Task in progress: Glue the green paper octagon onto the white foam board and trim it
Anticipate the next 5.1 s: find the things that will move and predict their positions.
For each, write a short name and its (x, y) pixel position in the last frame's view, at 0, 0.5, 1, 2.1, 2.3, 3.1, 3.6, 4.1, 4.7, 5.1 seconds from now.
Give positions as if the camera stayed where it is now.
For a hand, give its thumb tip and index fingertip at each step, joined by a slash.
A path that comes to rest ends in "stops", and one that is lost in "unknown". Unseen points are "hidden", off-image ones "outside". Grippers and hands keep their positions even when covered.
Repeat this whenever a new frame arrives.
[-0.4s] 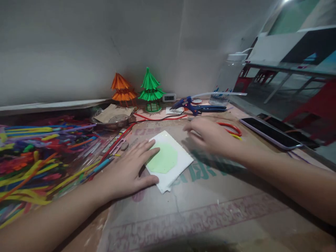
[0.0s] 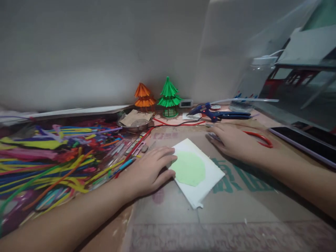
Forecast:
pink thread snips: hidden hidden hidden hidden (129, 150) (185, 155) (187, 161) (186, 161) (188, 168) (190, 171)
left hand: (172, 171)/(176, 159) (141, 151)/(147, 143) (140, 149)/(138, 151) (134, 154)/(130, 155) (133, 141)/(132, 147) (189, 158)/(191, 152) (178, 154)/(183, 150) (179, 155)/(181, 152) (180, 159)/(181, 158) (180, 159)/(181, 158)
right hand: (210, 137)/(208, 134) (212, 136)/(208, 135) (212, 136)/(208, 134) (212, 137)/(208, 134) (212, 135)/(208, 132) (194, 155)/(191, 156) (190, 159)/(187, 160) (190, 160)/(186, 161) (192, 166)/(189, 169) (193, 169)/(187, 173)

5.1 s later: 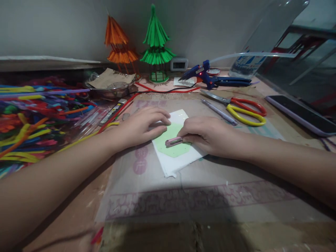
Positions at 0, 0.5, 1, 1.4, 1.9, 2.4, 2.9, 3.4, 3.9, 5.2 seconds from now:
pink thread snips: (177, 141) (179, 148) (180, 150) (178, 127) (174, 147) (173, 148) (174, 129) (171, 137) (185, 124) (179, 140)
left hand: (167, 129)/(169, 127) (166, 128)/(168, 127) (166, 128)/(168, 127) (167, 128)/(169, 127) (166, 129)/(168, 127) (166, 128)/(168, 127) (165, 126)/(168, 127) (165, 126)/(168, 127) (164, 143)/(171, 126) (169, 131)/(175, 124)
right hand: (181, 139)/(174, 143) (184, 144)/(176, 150) (184, 147)/(179, 152) (183, 131)/(177, 132) (179, 145)/(172, 147) (182, 145)/(174, 146) (177, 131)/(174, 129) (173, 137)/(172, 139) (184, 133)/(179, 131) (181, 141)/(179, 142)

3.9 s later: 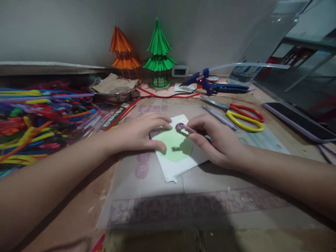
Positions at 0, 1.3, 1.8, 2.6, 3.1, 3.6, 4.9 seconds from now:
white foam board: (177, 148) (180, 151) (180, 151) (180, 151) (180, 151) (187, 148) (186, 147)
green paper octagon: (175, 146) (180, 149) (180, 149) (180, 149) (180, 149) (187, 148) (184, 147)
pink thread snips: (187, 130) (182, 145) (185, 159) (186, 135) (184, 152) (197, 112) (206, 103)
left hand: (166, 148)/(172, 131) (171, 136)/(177, 129) (170, 136)/(176, 129) (170, 136)/(178, 130) (170, 136)/(177, 130) (181, 155)/(187, 137) (183, 171)/(189, 138)
right hand: (186, 138)/(181, 136) (182, 145)/(181, 147) (186, 159)/(185, 161) (185, 138)/(182, 137) (186, 153)/(182, 155) (191, 116)/(195, 119) (197, 104)/(199, 109)

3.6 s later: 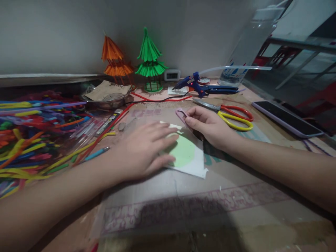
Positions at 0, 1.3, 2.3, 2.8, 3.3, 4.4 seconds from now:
white foam board: (180, 150) (179, 149) (170, 140) (159, 146) (161, 142) (152, 139)
green paper octagon: (179, 150) (177, 150) (170, 139) (160, 141) (165, 138) (158, 126)
pink thread snips: (183, 116) (188, 109) (190, 108) (190, 118) stops
blue hot glue gun: (189, 81) (189, 81) (189, 81) (189, 81) (190, 81) (220, 106)
left hand: (173, 157)/(179, 139) (176, 173)/(181, 141) (151, 167)/(164, 130) (157, 167)/(144, 149) (167, 154)/(156, 142) (155, 131)/(147, 138)
right hand: (181, 119)/(186, 121) (186, 107)/(190, 111) (187, 106)/(189, 112) (191, 110)/(188, 104) (194, 95)/(196, 86) (201, 118)/(198, 121)

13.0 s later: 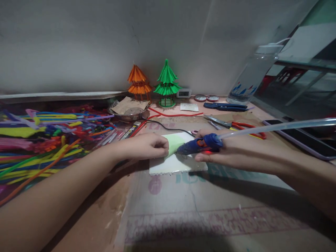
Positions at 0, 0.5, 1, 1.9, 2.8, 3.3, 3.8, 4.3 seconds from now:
white foam board: (175, 153) (168, 153) stops
blue hot glue gun: (201, 143) (204, 137) (203, 138) (196, 141) (193, 145) (202, 134) stops
left hand: (166, 154)/(160, 157) (156, 154)/(151, 155) (171, 148)/(162, 152) (168, 145)/(160, 149) (168, 146)/(161, 149) (167, 146)/(160, 149) (166, 146)/(158, 149) (168, 148)/(157, 150)

